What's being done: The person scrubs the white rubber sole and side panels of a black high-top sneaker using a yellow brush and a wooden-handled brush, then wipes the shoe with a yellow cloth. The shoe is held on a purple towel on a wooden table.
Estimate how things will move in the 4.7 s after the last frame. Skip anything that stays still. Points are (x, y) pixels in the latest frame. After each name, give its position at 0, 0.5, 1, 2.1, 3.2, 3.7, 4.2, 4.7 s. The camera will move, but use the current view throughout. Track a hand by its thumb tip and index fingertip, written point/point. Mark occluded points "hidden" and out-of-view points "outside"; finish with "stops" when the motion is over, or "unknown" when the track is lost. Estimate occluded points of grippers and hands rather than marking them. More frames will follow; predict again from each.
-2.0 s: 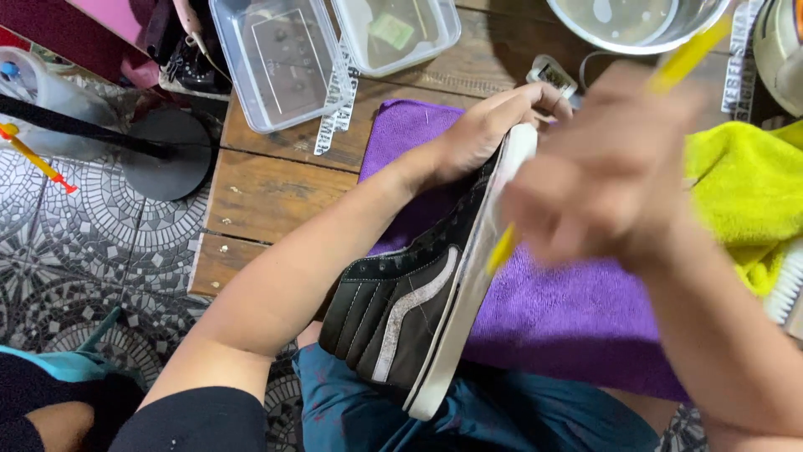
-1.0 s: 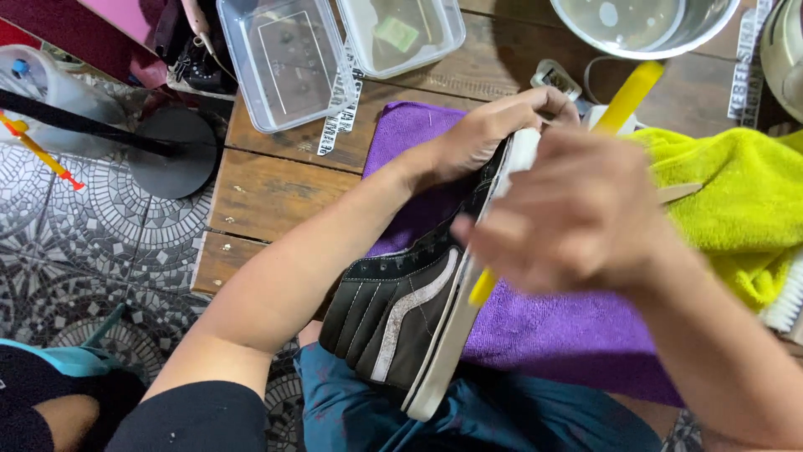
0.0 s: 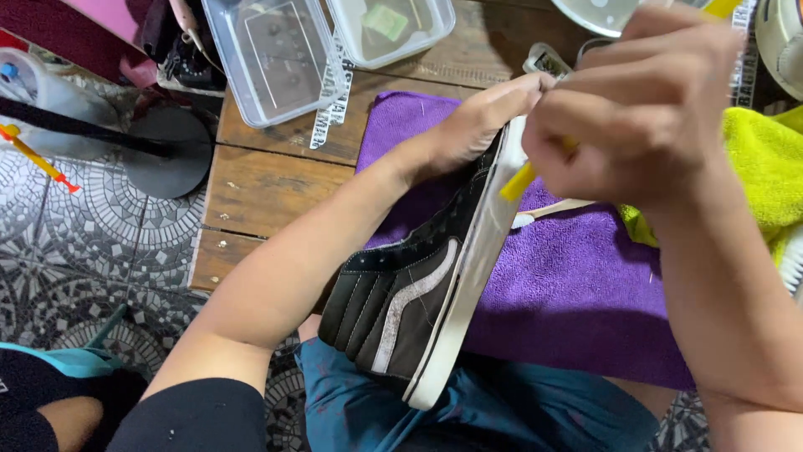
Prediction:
yellow brush: (615, 100) (574, 143) (678, 75) (619, 138) (612, 142) (611, 146) (610, 143) (617, 137)
left hand: (544, 86)/(554, 111) (538, 89)/(568, 104) (540, 98)/(564, 100) (540, 103)/(566, 107) (549, 91)/(565, 106) (556, 96)/(570, 112) (550, 97)/(567, 108) (545, 99)/(568, 107)
right hand: (545, 77)/(598, 146) (532, 139)/(542, 183) (605, 33)/(660, 98) (584, 116)/(581, 123) (591, 126)/(577, 116) (590, 130)/(572, 116) (585, 131)/(571, 113) (592, 130)/(601, 115)

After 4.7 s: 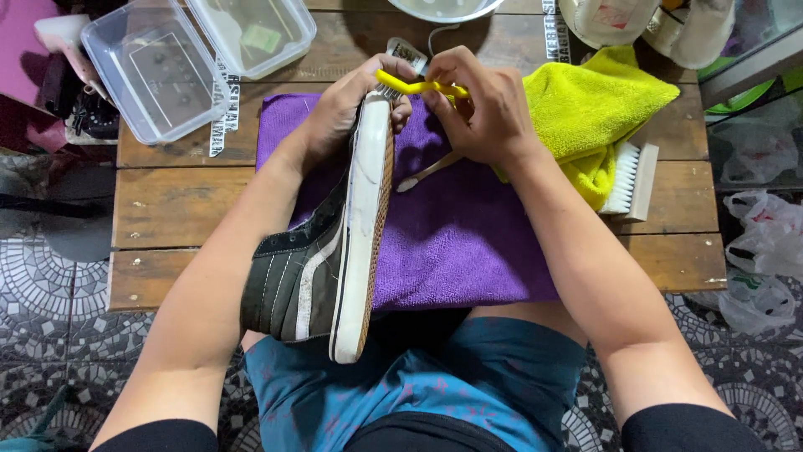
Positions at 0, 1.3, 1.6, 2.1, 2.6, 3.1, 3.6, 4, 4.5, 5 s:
yellow brush: (447, 90) (446, 86) (448, 84) (452, 105) (450, 103) (449, 105) (454, 105) (447, 125) (454, 113) (445, 116)
left hand: (385, 71)/(412, 77) (388, 71)/(412, 78) (385, 74)/(411, 77) (400, 85)/(422, 83) (396, 84)/(420, 94) (394, 72)/(422, 87) (398, 75)/(425, 88) (391, 66)/(413, 84) (391, 67)/(417, 81) (385, 61)/(414, 77)
right hand: (425, 88)/(431, 76) (423, 84)/(429, 75) (419, 87)/(434, 83) (403, 114)/(431, 116) (406, 109)/(430, 117) (409, 107)/(428, 110) (410, 105)/(430, 112) (411, 123)/(430, 135) (409, 118)/(435, 121) (408, 119)/(426, 129)

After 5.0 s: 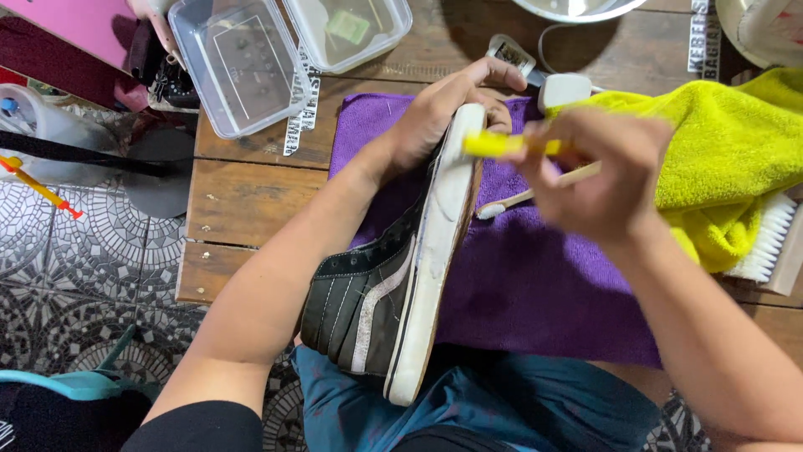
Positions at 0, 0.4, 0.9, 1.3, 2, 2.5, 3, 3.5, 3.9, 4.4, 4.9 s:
black high-top sneaker: (404, 264) (405, 264) (405, 265) (411, 266) (418, 263) (419, 261) (418, 262) (433, 267) (435, 266) (430, 275) (441, 282)
yellow brush: (558, 148) (563, 132) (563, 140) (573, 165) (567, 195) (562, 222) (548, 236) (580, 224) (588, 198) (667, 99) (590, 153)
left hand: (495, 75)/(522, 92) (506, 94)/(525, 94) (496, 79)/(523, 95) (503, 80)/(527, 101) (500, 79)/(533, 101) (502, 81)/(532, 97) (500, 76)/(530, 99) (512, 86)/(542, 106) (517, 89)/(545, 105) (493, 92)/(515, 118) (469, 108)/(462, 134)
right hand: (510, 146)/(531, 161) (512, 122)/(554, 144) (514, 145)/(531, 151) (549, 171)/(557, 178) (516, 188)/(533, 201) (522, 218)/(528, 230) (501, 243)/(526, 253) (502, 245)/(512, 252) (519, 209)/(548, 194) (609, 85)/(636, 87) (539, 186)/(562, 161)

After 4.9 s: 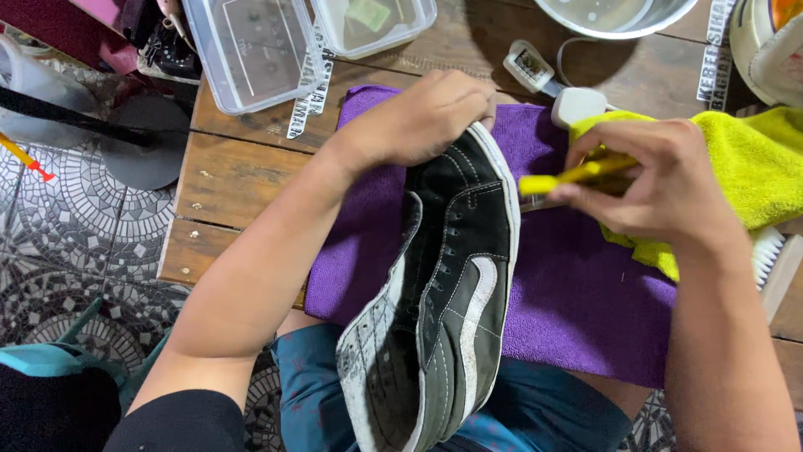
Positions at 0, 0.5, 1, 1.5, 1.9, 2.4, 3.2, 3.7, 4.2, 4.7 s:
black high-top sneaker: (439, 284) (437, 281) (450, 279) (446, 278) (454, 273) (431, 278) (421, 286) (416, 283) (407, 282) (403, 291)
yellow brush: (602, 168) (620, 179) (672, 152) (607, 170) (594, 172) (589, 179) (589, 209) (581, 226) (578, 228) (576, 217)
wooden-handled toothbrush: (583, 192) (585, 178) (604, 144) (556, 150) stops
left hand: (486, 110)/(475, 135) (481, 106)/(468, 136) (488, 113)/(461, 134) (480, 115)/(473, 141) (482, 115)/(477, 144) (486, 112)/(472, 144) (490, 117)/(474, 145) (487, 113)/(474, 145) (488, 118)/(475, 146) (505, 129)/(480, 152)
right hand: (547, 196)/(573, 173) (598, 185)/(588, 166) (598, 157)/(608, 156) (562, 161)/(547, 140) (545, 167)/(548, 170) (536, 169)/(530, 176) (529, 239)/(551, 229) (528, 253)/(559, 251) (513, 281)/(554, 257) (514, 271)/(565, 238)

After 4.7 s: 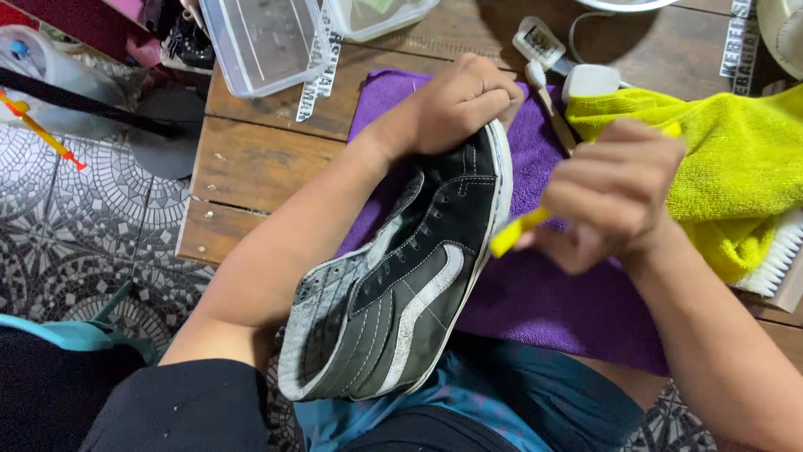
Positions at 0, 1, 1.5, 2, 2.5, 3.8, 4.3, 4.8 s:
yellow brush: (580, 191) (577, 203) (578, 190) (580, 198) (579, 197) (587, 170) (599, 145) (601, 154)
left hand: (512, 104)/(486, 129) (513, 100)/(486, 128) (517, 104)/(495, 133) (522, 105)/(492, 132) (525, 109)/(497, 134) (528, 118)/(495, 136) stops
right hand: (514, 246)/(570, 214) (495, 299)/(577, 240) (495, 275)/(576, 216) (493, 281)/(579, 233) (487, 278)/(570, 229) (503, 236)/(578, 196) (508, 199)/(563, 173) (509, 210)/(584, 182)

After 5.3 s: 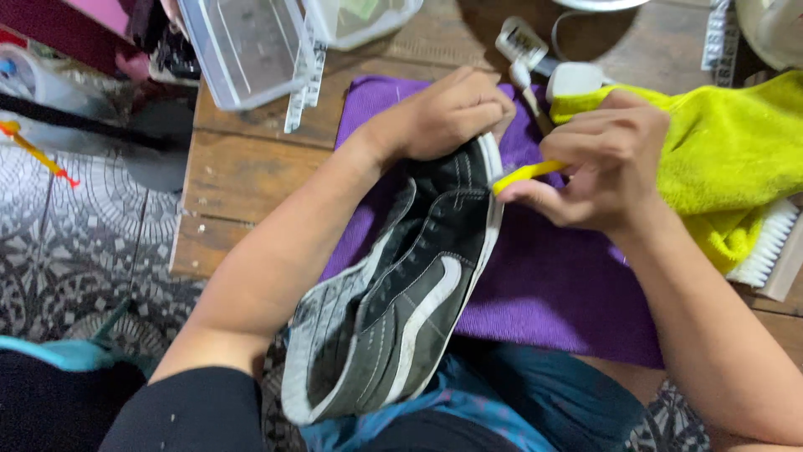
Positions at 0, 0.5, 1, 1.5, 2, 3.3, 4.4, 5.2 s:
yellow brush: (580, 153) (580, 158) (558, 191) (556, 200) (548, 205) (532, 237) (585, 158) (582, 156)
right hand: (493, 197)/(560, 179) (493, 193)/(579, 189) (484, 262)/(557, 224) (480, 284)/(541, 234) (482, 295)/(550, 235) (454, 331)/(528, 272) (499, 232)/(571, 186) (495, 229)/(576, 187)

